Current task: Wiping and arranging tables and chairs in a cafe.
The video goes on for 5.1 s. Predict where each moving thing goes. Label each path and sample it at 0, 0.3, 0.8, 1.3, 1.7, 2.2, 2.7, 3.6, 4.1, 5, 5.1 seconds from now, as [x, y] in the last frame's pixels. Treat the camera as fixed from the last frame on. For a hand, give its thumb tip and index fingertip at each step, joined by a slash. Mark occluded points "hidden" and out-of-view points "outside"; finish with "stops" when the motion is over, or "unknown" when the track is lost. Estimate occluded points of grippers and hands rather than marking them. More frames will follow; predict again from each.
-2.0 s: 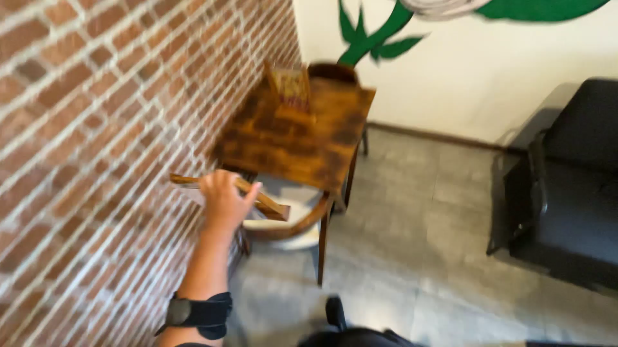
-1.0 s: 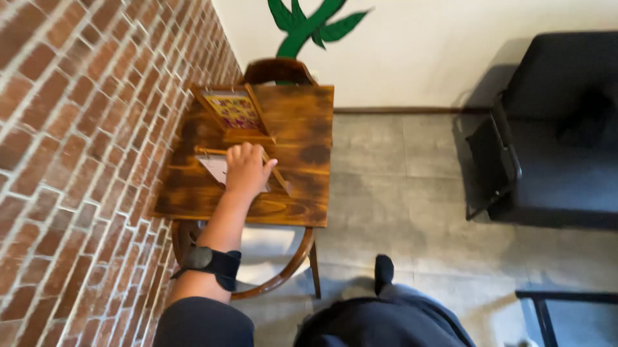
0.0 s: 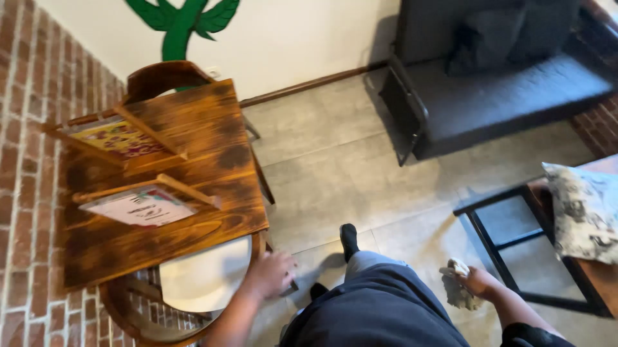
beige wiping cloth: [460, 281] [458, 294] [414, 202] [366, 204] [335, 231] [319, 289] outside outside outside outside outside
left hand: [291, 276]/[292, 268] [292, 298]/[292, 286] [314, 336]/[308, 328] outside outside outside outside outside outside outside outside
right hand: [453, 276]/[459, 276] [447, 288]/[457, 286] [410, 206]/[418, 203] [366, 207]/[358, 209] [332, 238]/[330, 238] [309, 303]/[314, 282] outside outside outside outside outside

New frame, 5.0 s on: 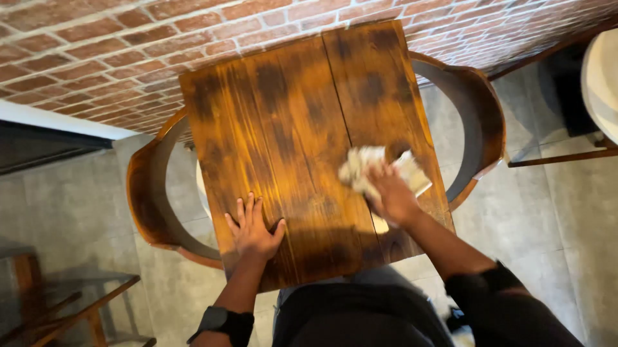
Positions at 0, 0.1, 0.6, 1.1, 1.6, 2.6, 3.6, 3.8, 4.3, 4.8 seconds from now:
beige wiping cloth: [381, 173] [387, 193] [381, 198] [367, 185] [338, 210] stops
square wooden table: [311, 154] [311, 154] [311, 154] [311, 154] [316, 150] [313, 149] [300, 163] stops
curved wooden chair with white seat: [179, 193] [179, 193] [179, 193] [179, 193] [179, 193] [179, 193] [195, 185] [200, 183] [198, 180] [182, 199]
left hand: [283, 223]/[258, 199] [283, 222]/[259, 197] [280, 215]/[258, 192] [278, 213]/[259, 191] [247, 237]/[216, 234] [244, 234]/[222, 239] [189, 233]/[190, 235] [195, 232]/[194, 233] [181, 230]/[184, 225] [144, 254]/[146, 249]
right hand: [372, 196]/[368, 169] [379, 214]/[371, 186] [373, 218]/[371, 190] [354, 201]/[364, 178] [435, 195]/[450, 194] [430, 194]/[437, 200] [447, 304]/[452, 302] outside outside outside

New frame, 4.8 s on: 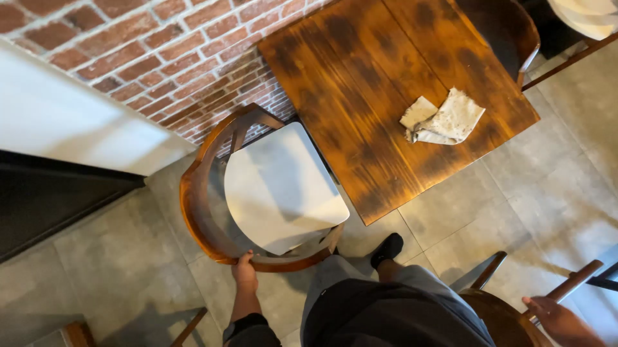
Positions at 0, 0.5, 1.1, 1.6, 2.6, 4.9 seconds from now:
curved wooden chair with white seat: [266, 191] [242, 215] [245, 218] [239, 217] [255, 215] [260, 200]
left hand: [248, 252]/[246, 249] [216, 280]/[215, 279] [228, 281]/[224, 289] [263, 270]/[266, 274] [282, 274]/[288, 290] unknown
right hand: [534, 299]/[535, 302] [490, 262]/[494, 258] [479, 277]/[483, 271] [512, 300]/[516, 296] [528, 335]/[527, 328] outside

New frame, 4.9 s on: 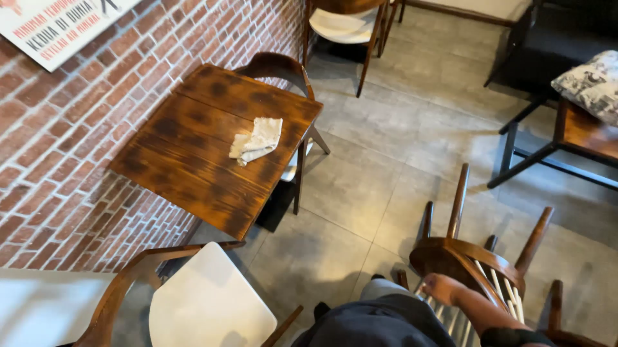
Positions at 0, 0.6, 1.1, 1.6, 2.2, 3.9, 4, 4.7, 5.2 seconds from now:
curved wooden chair with white seat: [285, 96] [285, 96] [285, 96] [285, 96] [285, 96] [288, 95] [291, 94] [307, 94] [319, 84]
right hand: [421, 288]/[425, 284] [462, 285]/[467, 286] unknown

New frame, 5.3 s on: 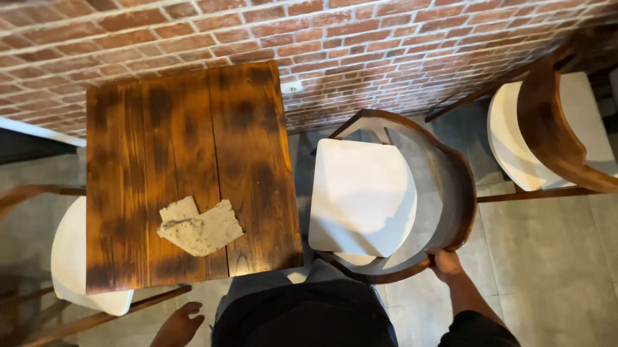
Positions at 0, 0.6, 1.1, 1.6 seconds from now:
left hand: [202, 318]/[198, 306] [197, 298]/[194, 293] [201, 242]/[163, 222] [190, 252]/[186, 250]
right hand: [427, 248]/[426, 244] [432, 248]/[432, 250] [432, 260]/[442, 256] [424, 286]/[435, 282]

